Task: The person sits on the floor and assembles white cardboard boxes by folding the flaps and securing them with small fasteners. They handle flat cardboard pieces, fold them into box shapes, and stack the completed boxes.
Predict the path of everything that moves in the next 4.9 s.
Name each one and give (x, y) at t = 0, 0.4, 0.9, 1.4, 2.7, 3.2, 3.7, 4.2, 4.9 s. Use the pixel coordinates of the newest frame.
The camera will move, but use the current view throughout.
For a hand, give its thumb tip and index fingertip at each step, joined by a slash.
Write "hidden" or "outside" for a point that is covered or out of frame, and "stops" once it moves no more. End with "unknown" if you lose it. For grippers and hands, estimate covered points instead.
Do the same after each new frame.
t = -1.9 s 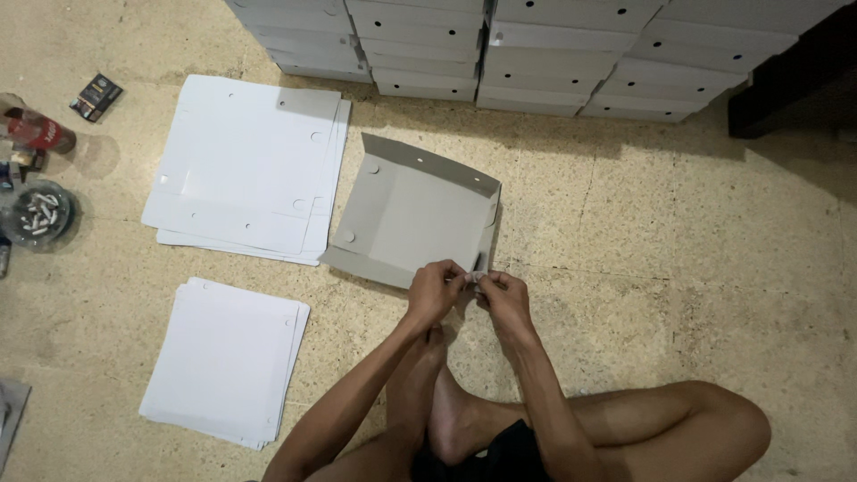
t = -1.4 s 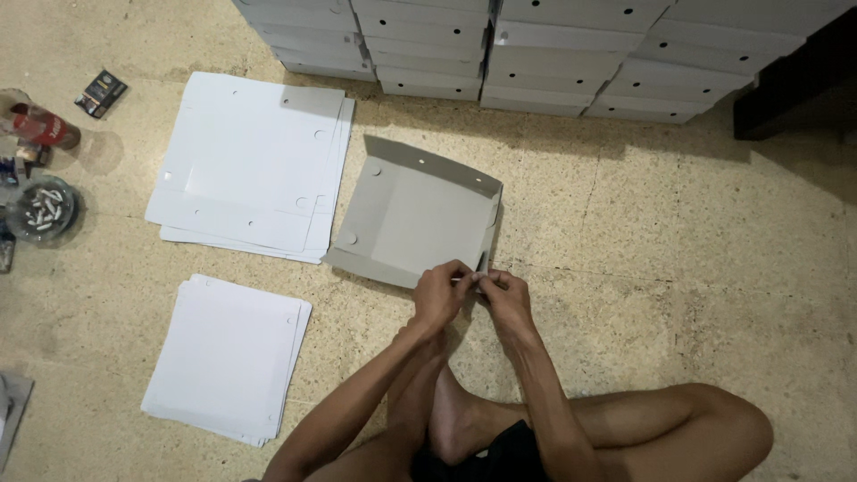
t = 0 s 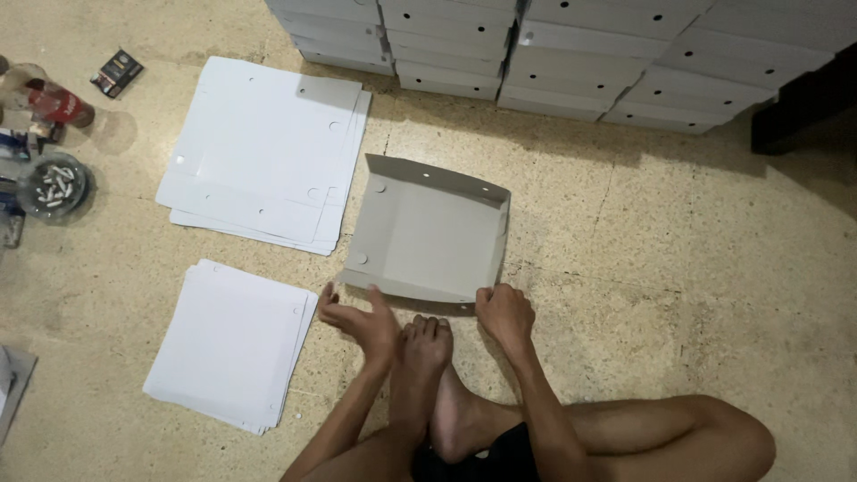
grey and white cardboard box: (430, 236) (437, 229) (452, 228) (466, 236) (469, 234) (468, 235) (471, 236) (473, 236) (481, 236)
left hand: (374, 291)/(331, 286) (381, 258)/(355, 250) (391, 216)/(382, 193) (389, 198)/(397, 211) (391, 207)/(387, 188) (402, 211)/(405, 191) (409, 205)/(414, 201) (428, 206)/(427, 194) (443, 202)/(442, 204)
right hand: (488, 290)/(490, 308) (473, 303)/(480, 325) (436, 251)/(440, 256) (413, 204)/(412, 180) (408, 206)/(408, 185) (412, 205)/(409, 179) (422, 213)/(417, 199) (440, 230)/(438, 220) (513, 165)/(511, 166)

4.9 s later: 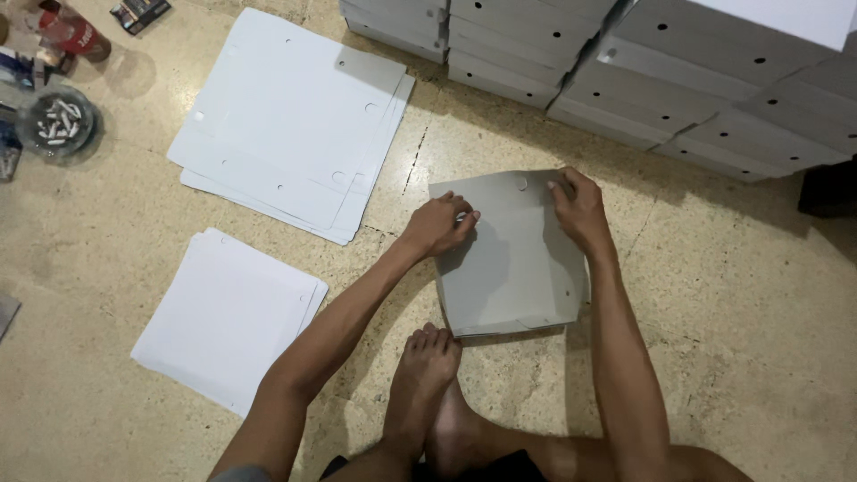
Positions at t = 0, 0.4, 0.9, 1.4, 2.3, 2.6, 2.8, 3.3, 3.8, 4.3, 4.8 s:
grey and white cardboard box: (509, 254) (509, 256) (504, 257) (502, 262) (500, 277) (494, 290) (492, 289) (485, 252) (476, 254) (468, 254) (469, 262)
left hand: (478, 214)/(473, 214) (479, 226)/(473, 214) (520, 225)/(538, 190) (482, 182)/(487, 170) (467, 197)/(454, 172) (470, 218)/(475, 216) (485, 205)/(481, 204) (550, 207)/(548, 203) (537, 273)/(548, 264) (511, 326)/(514, 312) (503, 330)/(501, 326)
right hand: (554, 185)/(551, 186) (556, 185)/(554, 184) (563, 191)/(559, 181) (533, 212)/(535, 206) (543, 222)/(562, 210) (534, 243)/(534, 237) (546, 247)/(542, 241) (547, 275)/(547, 282) (523, 297)/(524, 294) (525, 294)/(509, 309) (514, 325)/(504, 333)

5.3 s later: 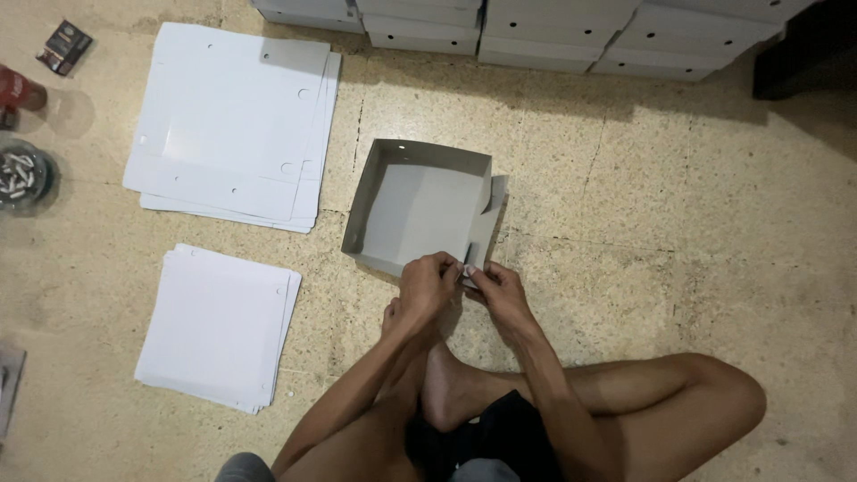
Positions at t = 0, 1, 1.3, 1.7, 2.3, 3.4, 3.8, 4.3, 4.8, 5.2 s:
grey and white cardboard box: (420, 212) (420, 213) (423, 215) (416, 222) (410, 224) (414, 228) (413, 227) (408, 230) stops
left hand: (456, 268)/(456, 270) (463, 274)/(458, 279) (468, 277)/(462, 282) (482, 273)/(467, 280) (466, 278)/(469, 272) (465, 181)/(467, 174) (459, 184)/(462, 182) (463, 190)/(465, 189) (467, 192)/(470, 187) (462, 202)/(468, 178)
right hand: (464, 265)/(462, 273) (462, 269)/(468, 281) (463, 270)/(465, 283) (474, 269)/(469, 275) (480, 273)/(464, 282) (474, 188)/(478, 189) (470, 189)/(472, 198) (465, 195)/(469, 204) (478, 192)/(474, 199) (475, 198)/(468, 207)

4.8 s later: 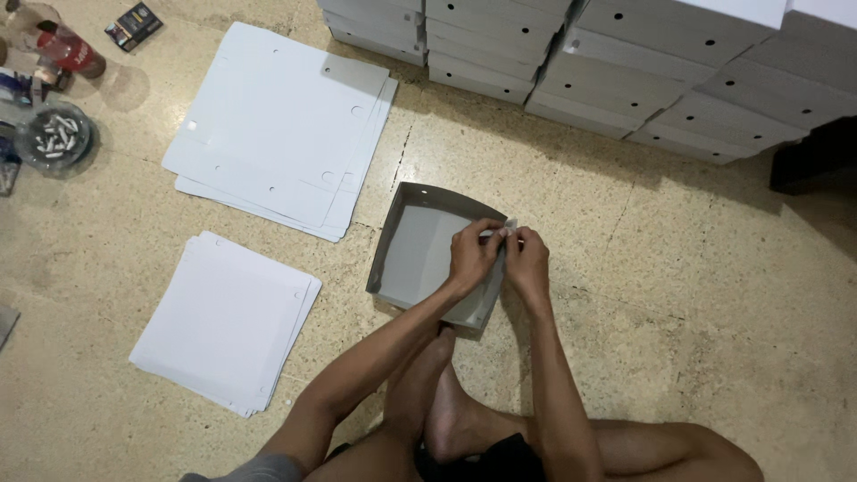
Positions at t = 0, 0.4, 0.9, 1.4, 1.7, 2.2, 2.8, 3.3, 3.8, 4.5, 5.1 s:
grey and white cardboard box: (437, 257) (433, 256) (431, 255) (434, 254) (438, 253) (441, 255) (440, 256) (440, 252) (442, 253) (457, 232) (457, 230)
left hand: (504, 230)/(506, 226) (499, 239)/(507, 217) (518, 277)/(501, 224) (458, 240)/(461, 217) (401, 202)/(412, 173) (410, 197)/(417, 187) (410, 200)/(415, 187) (404, 197)/(411, 180) (382, 279)/(377, 293) (414, 235)/(384, 218) (404, 276)/(396, 244)
right hand: (512, 231)/(505, 238) (508, 237)/(498, 244) (504, 224)/(495, 241) (492, 232)/(506, 220) (498, 225)/(504, 206) (501, 221)/(490, 203) (499, 221)/(491, 206) (488, 208)/(495, 195) (480, 303)/(483, 325) (445, 294)/(439, 331) (487, 304)/(508, 274)

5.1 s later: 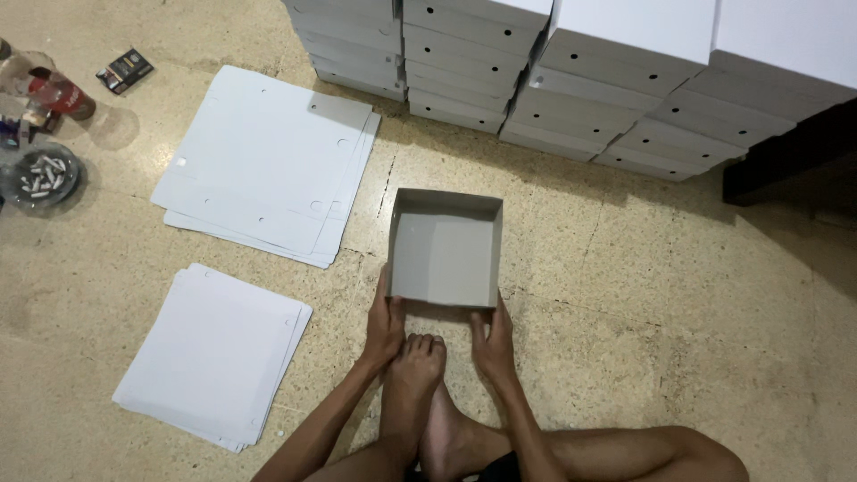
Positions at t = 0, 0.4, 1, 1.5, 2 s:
left hand: (397, 294)/(387, 265) (392, 289)/(391, 261) (392, 286)/(394, 261) (394, 288)/(395, 264) (389, 262)/(377, 237)
right hand: (478, 319)/(495, 288) (486, 306)/(493, 285) (486, 304)/(494, 283) (488, 304)/(495, 283) (471, 309)/(478, 287)

